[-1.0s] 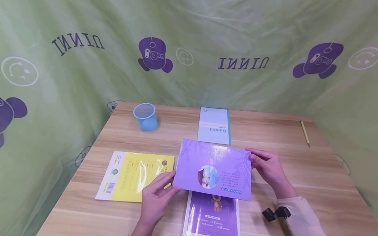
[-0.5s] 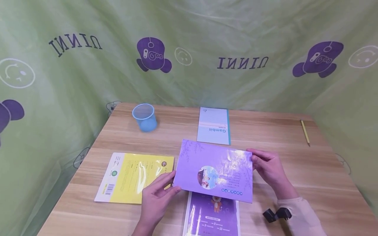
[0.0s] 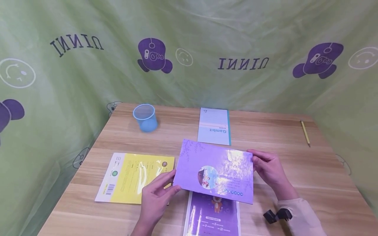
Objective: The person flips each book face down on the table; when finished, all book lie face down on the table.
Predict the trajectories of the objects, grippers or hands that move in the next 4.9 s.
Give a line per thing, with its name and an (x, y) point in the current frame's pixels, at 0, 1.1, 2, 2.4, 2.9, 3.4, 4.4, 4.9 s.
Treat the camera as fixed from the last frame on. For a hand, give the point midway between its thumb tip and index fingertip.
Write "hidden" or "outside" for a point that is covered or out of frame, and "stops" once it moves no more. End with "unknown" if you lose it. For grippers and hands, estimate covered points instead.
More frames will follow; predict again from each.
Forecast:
light purple book with round picture: (215, 170) (212, 169) (207, 169) (198, 168) (178, 169) (161, 169) (143, 175) (139, 175)
left hand: (177, 181) (175, 180) (169, 180) (160, 178) (142, 181) (127, 182) (110, 185) (107, 183)
right hand: (251, 156) (249, 155) (244, 155) (234, 156) (211, 154) (193, 155) (174, 161) (168, 161)

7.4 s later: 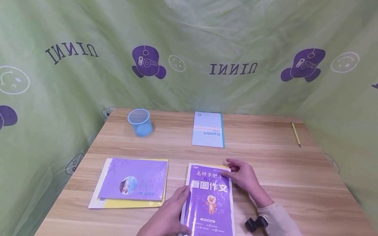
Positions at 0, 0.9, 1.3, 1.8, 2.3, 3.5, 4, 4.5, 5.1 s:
purple and white workbook with lion: (209, 200) (209, 200) (210, 199) (211, 198) (211, 196) (210, 186) (210, 181) (210, 178) (210, 178)
left hand: (191, 211) (196, 212) (198, 212) (196, 213) (193, 214) (187, 203) (187, 200) stops
right hand: (225, 167) (226, 171) (228, 171) (230, 170) (231, 168) (233, 156) (231, 150) (230, 146) (230, 144)

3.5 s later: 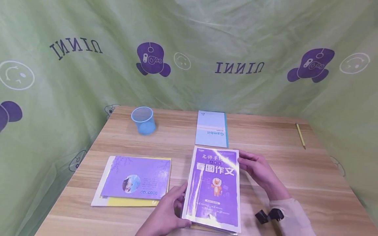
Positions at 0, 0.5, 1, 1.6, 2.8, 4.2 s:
purple and white workbook with lion: (214, 187) (214, 181) (214, 179) (215, 178) (216, 177) (219, 180)
left hand: (190, 203) (191, 201) (191, 199) (191, 199) (190, 199) (182, 200)
right hand: (238, 156) (236, 150) (235, 146) (235, 144) (242, 145) (242, 150)

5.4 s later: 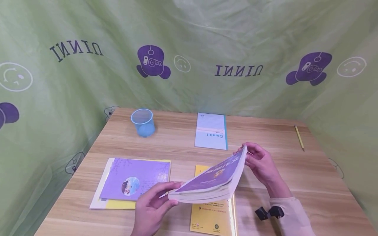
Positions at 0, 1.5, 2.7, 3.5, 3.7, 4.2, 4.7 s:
purple and white workbook with lion: (214, 178) (210, 169) (213, 173) (212, 173) (212, 173) (210, 173) (198, 170)
left hand: (176, 195) (170, 187) (172, 186) (173, 188) (172, 187) (170, 187) (160, 185)
right hand: (243, 152) (249, 155) (251, 156) (250, 155) (249, 156) (248, 155) (236, 156)

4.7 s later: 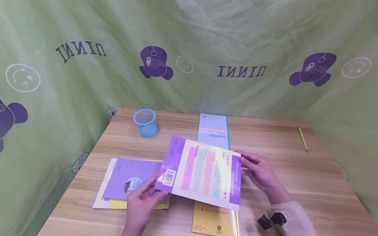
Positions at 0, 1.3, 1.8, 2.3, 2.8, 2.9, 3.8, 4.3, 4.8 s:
purple and white workbook with lion: (201, 171) (148, 173) (141, 174) stops
golden yellow book with small pictures: (216, 218) (216, 218) (216, 218) (216, 218) (216, 218) (216, 218) (216, 218) (224, 201) (225, 200)
left hand: (163, 185) (112, 189) (106, 192) (104, 189) (119, 183) (131, 184) (202, 216) (204, 219) (209, 220)
right hand: (239, 157) (183, 157) (175, 156) (175, 157) (195, 157) (203, 157) (236, 166) (232, 168) (231, 168)

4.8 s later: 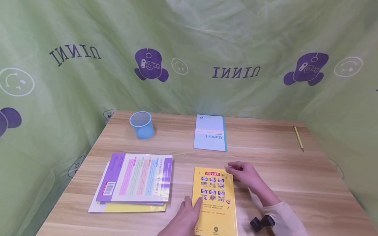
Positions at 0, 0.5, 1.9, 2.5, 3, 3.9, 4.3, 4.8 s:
golden yellow book with small pictures: (214, 201) (214, 197) (215, 189) (215, 183) (214, 182) (215, 183) (217, 184) (215, 177)
left hand: (206, 221) (196, 214) (194, 205) (195, 203) (194, 203) (192, 202) (190, 202) (186, 196)
right hand: (228, 168) (230, 170) (235, 161) (232, 154) (231, 153) (235, 159) (237, 159) (235, 157)

